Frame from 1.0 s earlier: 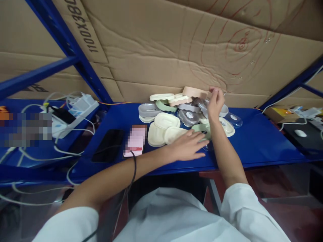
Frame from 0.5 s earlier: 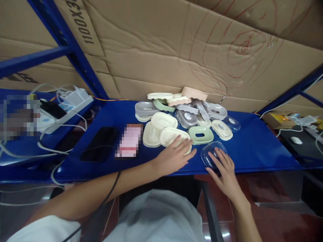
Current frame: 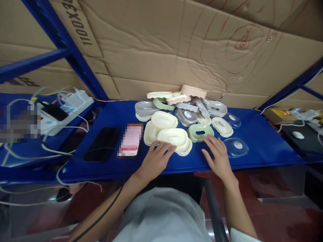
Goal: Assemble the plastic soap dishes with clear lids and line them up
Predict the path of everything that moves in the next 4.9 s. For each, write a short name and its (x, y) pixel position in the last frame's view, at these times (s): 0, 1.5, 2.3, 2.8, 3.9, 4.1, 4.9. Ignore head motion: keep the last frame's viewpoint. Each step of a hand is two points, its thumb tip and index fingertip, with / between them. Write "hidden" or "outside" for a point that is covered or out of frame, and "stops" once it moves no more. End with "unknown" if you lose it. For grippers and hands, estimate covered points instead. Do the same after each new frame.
green slotted soap tray: (201, 132) (164, 157) (166, 158) (167, 159) (170, 161) (187, 161) (253, 145)
clear lid with sticker: (235, 147) (235, 147) (231, 146) (213, 152) (173, 159) (190, 160) (255, 143)
cream soap dish base: (173, 137) (170, 168) (173, 172) (174, 172) hidden hidden hidden
left hand: (167, 153)/(176, 148) (159, 177)/(159, 162) (161, 174)/(161, 163) (163, 172)/(162, 156) (163, 175)/(162, 156) (162, 173)/(163, 157) (161, 171)/(165, 166)
right hand: (207, 149)/(206, 137) (167, 175)/(162, 171) (222, 156)/(229, 143) (214, 163)/(215, 152) (179, 174)/(177, 160) (195, 174)/(195, 161) (251, 151)/(262, 144)

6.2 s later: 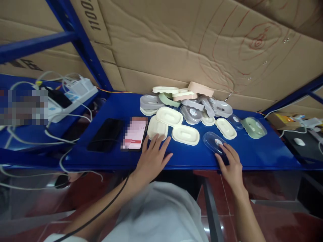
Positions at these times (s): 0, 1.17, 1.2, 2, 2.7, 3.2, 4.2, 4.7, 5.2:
cream soap dish base: (157, 129) (168, 149) (168, 150) (157, 152) (166, 163) hidden hidden hidden hidden
grey slotted soap tray: (222, 108) (222, 107) (222, 108) (172, 149) (170, 151) (170, 153) (176, 159) (266, 152) (255, 131)
clear lid with sticker: (215, 143) (218, 137) (218, 137) (218, 137) (218, 137) (212, 149) (178, 156) (268, 150) (257, 129)
left hand: (170, 152)/(171, 139) (161, 161)/(164, 159) (160, 161)/(164, 158) (160, 162)/(162, 145) (162, 163)/(164, 152) (162, 166)/(160, 145) (163, 169)/(161, 144) (163, 164)/(168, 150) (163, 164)/(168, 155)
right hand: (218, 155)/(220, 145) (224, 115)/(224, 111) (225, 115)/(224, 112) (184, 162)/(177, 157) (203, 151)/(204, 138) (221, 162)/(220, 151) (185, 173)/(182, 159) (265, 157)/(276, 154) (252, 137)/(264, 131)

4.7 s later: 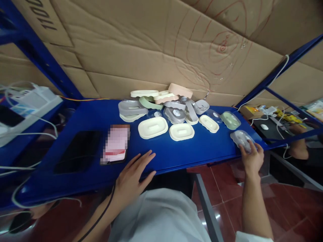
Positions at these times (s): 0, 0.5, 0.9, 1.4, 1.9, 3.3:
grey slotted soap tray: (242, 141) (232, 124) stops
clear lid with sticker: (243, 138) (233, 122) stops
cream soap dish base: (153, 128) (153, 128) (153, 128) (157, 148) (154, 159) (156, 163)
grey slotted soap tray: (191, 110) (191, 110) (191, 110) (192, 109) (157, 148) (149, 155)
clear lid with sticker: (176, 114) (176, 114) (176, 114) (176, 114) (176, 114) (160, 150)
left hand: (152, 170)/(155, 155) (152, 170)/(156, 160) (154, 158)/(157, 143) (151, 160)/(157, 155) (149, 164)/(149, 150) (150, 163)/(143, 143)
right hand: (241, 144)/(249, 141) (230, 129)/(238, 122) (181, 150)/(175, 140) (190, 113)/(195, 110) (178, 162)/(167, 156) (169, 163)/(163, 151)

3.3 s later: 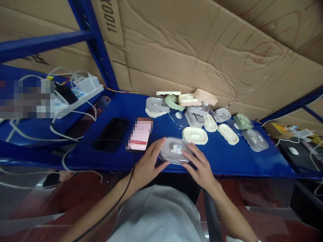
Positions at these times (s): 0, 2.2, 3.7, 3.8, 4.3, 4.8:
grey slotted soap tray: (175, 151) (270, 140) (247, 132) (251, 129) (247, 117) (249, 117)
clear lid with sticker: (177, 149) (272, 138) (248, 131) (253, 127) (249, 115) (250, 115)
left hand: (167, 159)/(166, 139) (168, 161)/(171, 153) stops
right hand: (185, 164)/(183, 151) (264, 147)/(279, 144) (241, 139)/(255, 133) (244, 134)/(259, 127) (242, 122)/(254, 117) (243, 121)/(258, 115)

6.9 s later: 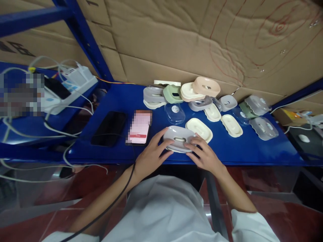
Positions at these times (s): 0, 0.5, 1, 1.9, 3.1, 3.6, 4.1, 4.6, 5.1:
grey slotted soap tray: (179, 139) (179, 138) (179, 139) (174, 144) (179, 145) (223, 127) (275, 124) stops
clear lid with sticker: (175, 112) (175, 112) (175, 112) (176, 140) (180, 142) (224, 125) (276, 122) stops
cream soap dish base: (199, 130) (204, 126) (205, 127) (205, 127) (205, 127) (205, 127) (205, 127) (205, 127) (185, 124)
left hand: (170, 150)/(174, 143) (171, 149)/(174, 144) (172, 151)/(175, 145) (172, 153)/(169, 130) (172, 153)/(173, 136) (171, 150)/(172, 134) (171, 151)/(173, 143) (171, 150)/(174, 144) (170, 149)/(174, 141)
right hand: (188, 155)/(183, 146) (193, 143)/(192, 127) (188, 141)/(183, 131) (182, 154)/(174, 143) (182, 158)/(178, 142) (221, 140)/(236, 125) (265, 123)/(285, 121) (264, 121)/(290, 119) (187, 134)/(183, 126)

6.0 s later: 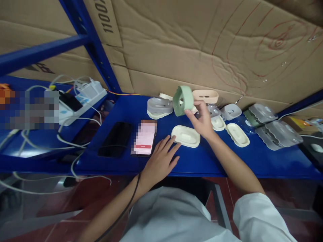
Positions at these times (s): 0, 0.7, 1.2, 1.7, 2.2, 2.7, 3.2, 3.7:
cream soap dish base: (186, 136) hidden hidden (186, 153) hidden hidden hidden hidden
green slotted soap tray: (183, 100) (184, 141) (182, 142) (184, 144) (185, 148) (186, 151) (191, 153) (191, 153)
clear lid with sticker: hidden hidden hidden (220, 107) (186, 144) (186, 147) (190, 150) (190, 149)
left hand: (177, 155)/(182, 145) (179, 156)/(181, 141) (178, 155)/(180, 144) (177, 156)/(178, 144) (179, 159)/(175, 135) (181, 161)/(179, 138) (181, 163)/(184, 144) (182, 163)/(185, 144)
right hand: (186, 111)/(188, 105) (182, 154)/(172, 147) (191, 148)/(183, 140) (224, 114)/(225, 109) (199, 158)/(191, 148) (192, 163)/(187, 148) (227, 141)/(229, 126) (228, 125)/(233, 118)

